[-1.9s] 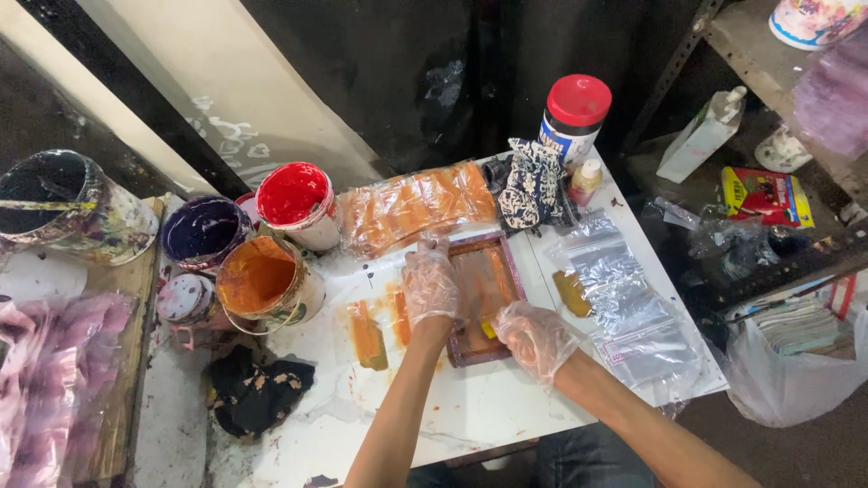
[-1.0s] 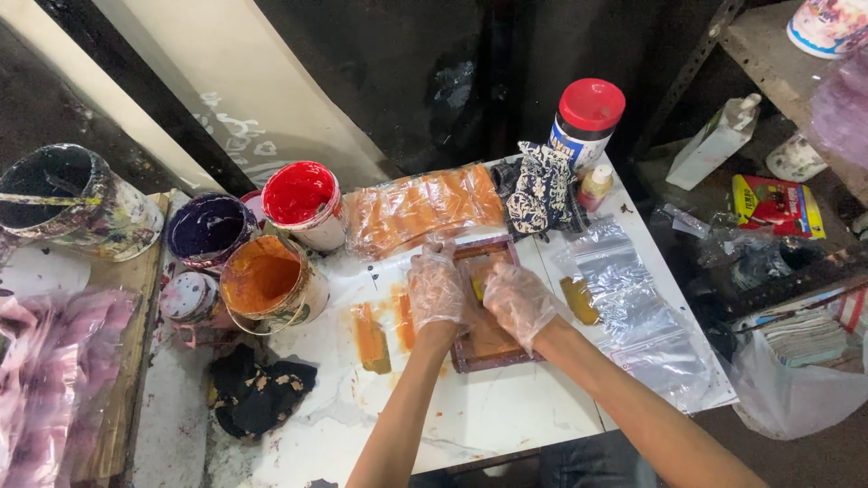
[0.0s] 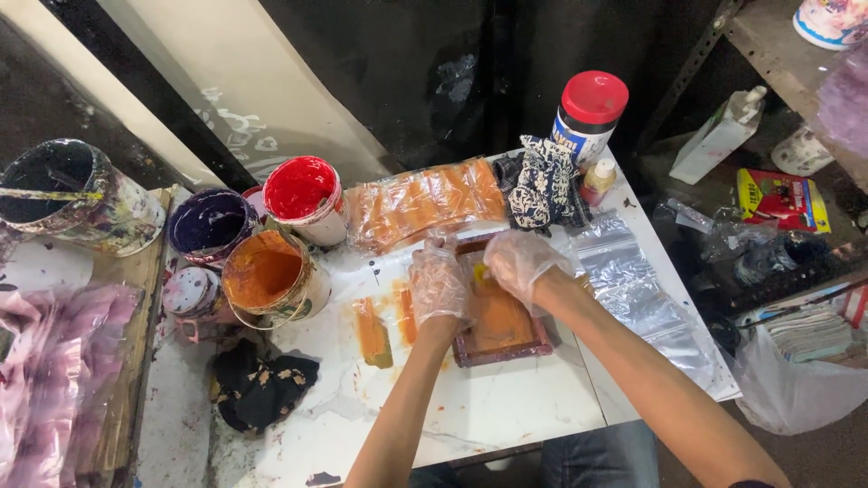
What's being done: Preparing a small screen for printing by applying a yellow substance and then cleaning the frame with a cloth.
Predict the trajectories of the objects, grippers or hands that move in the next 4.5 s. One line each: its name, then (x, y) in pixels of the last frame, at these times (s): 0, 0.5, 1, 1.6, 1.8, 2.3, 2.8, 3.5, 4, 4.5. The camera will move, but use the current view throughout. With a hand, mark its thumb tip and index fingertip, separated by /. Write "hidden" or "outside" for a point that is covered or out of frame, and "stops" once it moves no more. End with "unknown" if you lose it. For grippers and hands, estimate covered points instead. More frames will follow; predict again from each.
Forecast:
small purple-framed printing screen: (495, 304) (496, 307) (492, 298) (495, 301) (496, 299) (494, 297) (493, 297) (551, 266) (522, 339) (493, 410)
yellow squeegee: (481, 274) (476, 276) (496, 337) (475, 246) (480, 245) (480, 243) (480, 243) (529, 194) (463, 288) (429, 411)
clear plastic sheet with orange stripes: (406, 313) (406, 313) (406, 313) (406, 313) (406, 313) (406, 313) (406, 313) (406, 313) (426, 341) (437, 324)
left hand: (467, 259)/(459, 241) (459, 261)/(458, 245) (466, 262)/(463, 244) (462, 261)/(454, 235) (463, 266)/(453, 237) (406, 280)/(414, 256) (376, 304)/(391, 287) (428, 323)/(428, 303) (376, 280)/(384, 265) (381, 289)/(390, 271)
right hand: (494, 266)/(500, 274) (497, 282)/(500, 287) (509, 324)/(499, 326) (483, 233)/(476, 228) (488, 232)/(485, 231) (508, 260)/(515, 247) (521, 260)/(515, 247) (563, 224)/(567, 231) (505, 287)/(486, 277) (455, 363)/(451, 370)

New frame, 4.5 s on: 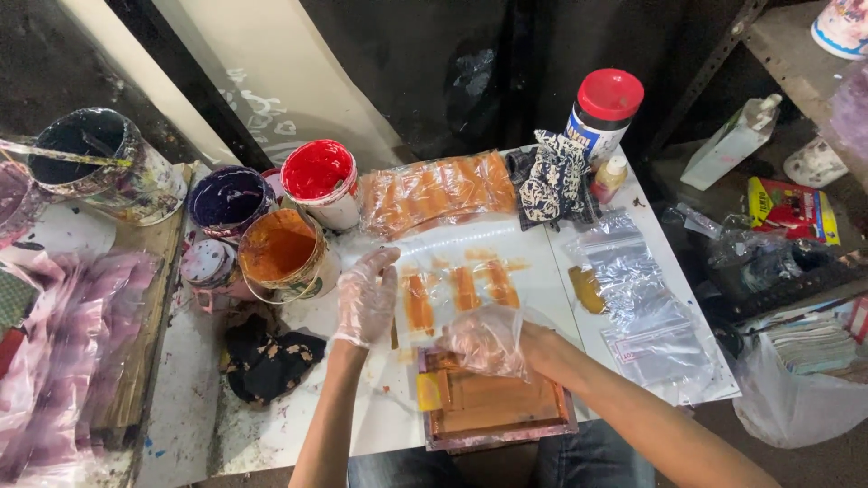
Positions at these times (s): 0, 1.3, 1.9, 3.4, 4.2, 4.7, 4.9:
small purple-framed printing screen: (494, 396) (485, 374) stops
clear plastic sheet with orange stripes: (450, 289) (442, 292) (447, 194) (454, 177) (435, 190) stops
left hand: (392, 269)/(401, 252) (379, 291)/(387, 288) (380, 210)/(394, 202) (395, 171)/(403, 164) (464, 194)/(456, 180) (464, 228)/(464, 232) (436, 237)/(416, 214)
right hand: (459, 346)/(455, 354) (490, 273)/(491, 280) (506, 193)/(490, 182) (498, 150)/(494, 146) (451, 120)/(453, 140) (514, 138)/(497, 189) (528, 168)/(517, 172)

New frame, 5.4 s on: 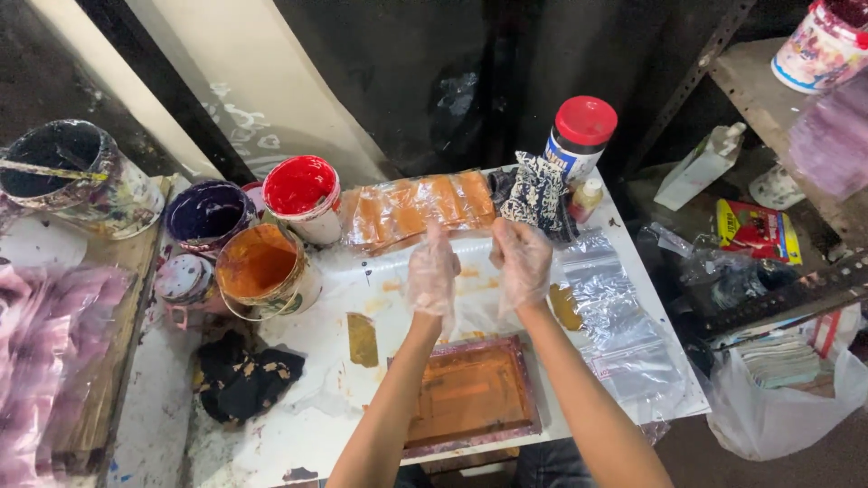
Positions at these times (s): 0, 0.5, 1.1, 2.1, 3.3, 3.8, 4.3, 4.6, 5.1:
black cloth with beige pattern: (247, 378) (247, 378) (247, 378) (338, 351) (464, 261) (386, 280) (492, 260) (466, 267) (435, 275)
left hand: (449, 256)/(439, 232) (386, 253)/(401, 266) (176, 384)/(211, 366) (315, 313)/(326, 314) (477, 294)/(484, 268) (399, 313)/(404, 287) (509, 301)/(521, 282) (476, 309)/(487, 287) (457, 328)/(458, 292)
right hand: (505, 218)/(499, 240) (397, 251)/(400, 274) (234, 392)/(225, 383) (314, 293)/(326, 317) (516, 236)/(474, 224) (529, 234)/(479, 226) (574, 234)/(529, 243) (574, 229)/(535, 248) (557, 221)/(541, 253)

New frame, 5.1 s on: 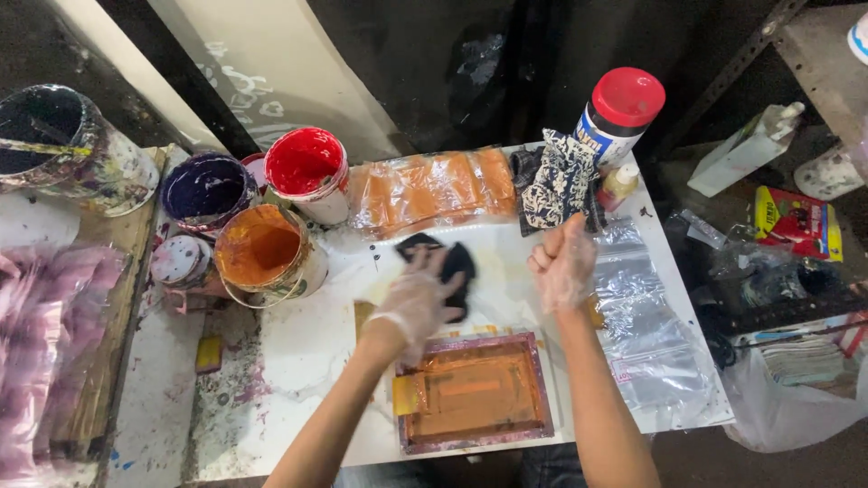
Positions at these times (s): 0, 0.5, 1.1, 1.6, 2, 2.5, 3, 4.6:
black cloth with beige pattern: (441, 270) (486, 251) (387, 282) (482, 253) (466, 269) (522, 290) (481, 264) (486, 255)
left hand: (462, 329)/(465, 289) (503, 300)/(505, 261) (401, 324)/(411, 290) (498, 260)/(495, 256) (450, 242)/(450, 258) (523, 301)/(507, 301) (460, 230)/(468, 235) (472, 260)/(481, 263)
right hand: (578, 218)/(558, 251) (565, 224)/(543, 234) (511, 236)/(502, 240) (453, 262)/(458, 234) (460, 279)/(449, 264) (528, 233)/(522, 192) (494, 216)/(499, 244) (464, 263)/(487, 267)

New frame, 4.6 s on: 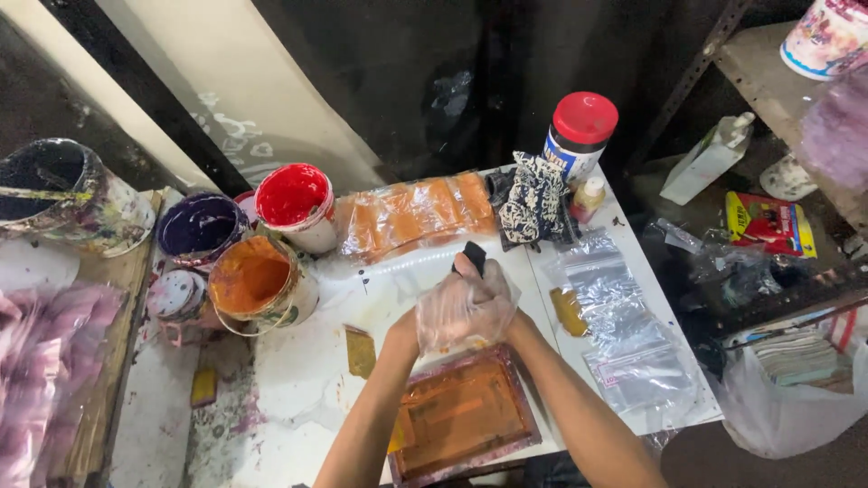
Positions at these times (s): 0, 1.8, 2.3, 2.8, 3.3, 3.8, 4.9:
black cloth with beige pattern: (472, 260) (487, 257) (437, 235) (475, 254) (451, 285) (432, 288) (396, 356)
left hand: (455, 262)/(464, 265) (472, 245)/(487, 254) (417, 220)/(409, 211) (498, 264)/(489, 237) (425, 219)/(432, 224) (428, 287)/(428, 263) (389, 361)/(398, 337)
right hand: (453, 270)/(475, 273) (400, 218)/(423, 183) (550, 240)/(485, 204) (497, 233)/(463, 207) (461, 261)/(455, 271) (446, 268)/(422, 241) (399, 337)/(394, 341)

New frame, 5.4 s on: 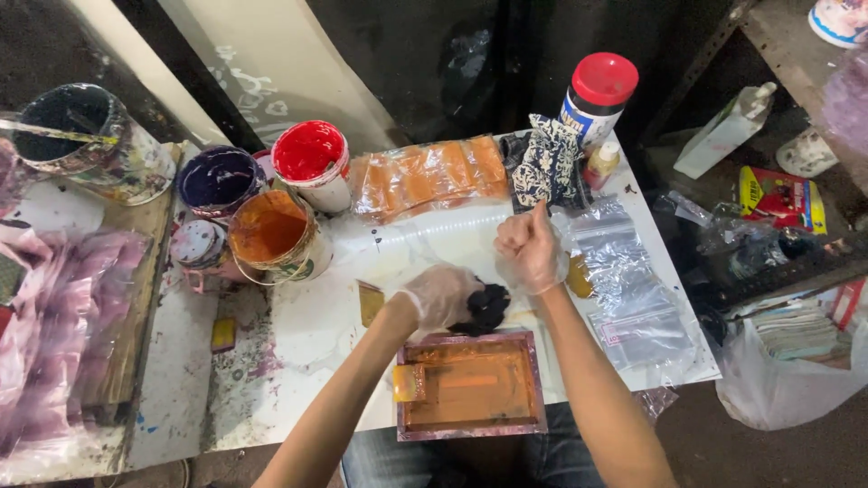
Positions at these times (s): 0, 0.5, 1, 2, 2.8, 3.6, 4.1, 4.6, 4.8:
black cloth with beige pattern: (483, 308) (517, 309) (394, 325) (464, 297) (366, 344) (356, 348) (386, 328) (406, 272) (419, 246)
left hand: (469, 319)/(469, 305) (504, 328)/(488, 314) (390, 341)/(382, 322) (457, 308)/(449, 299) (375, 355)/(356, 343) (379, 396)/(351, 336) (376, 355)/(383, 326) (397, 296)/(397, 282) (417, 254)/(418, 225)
right hand: (546, 202)/(526, 247) (555, 196)/(533, 235) (538, 196)/(527, 234) (511, 207)/(495, 241) (455, 274)/(413, 245) (419, 268)/(395, 242) (421, 255)/(402, 241) (406, 258)/(397, 246) (401, 264)/(402, 219)

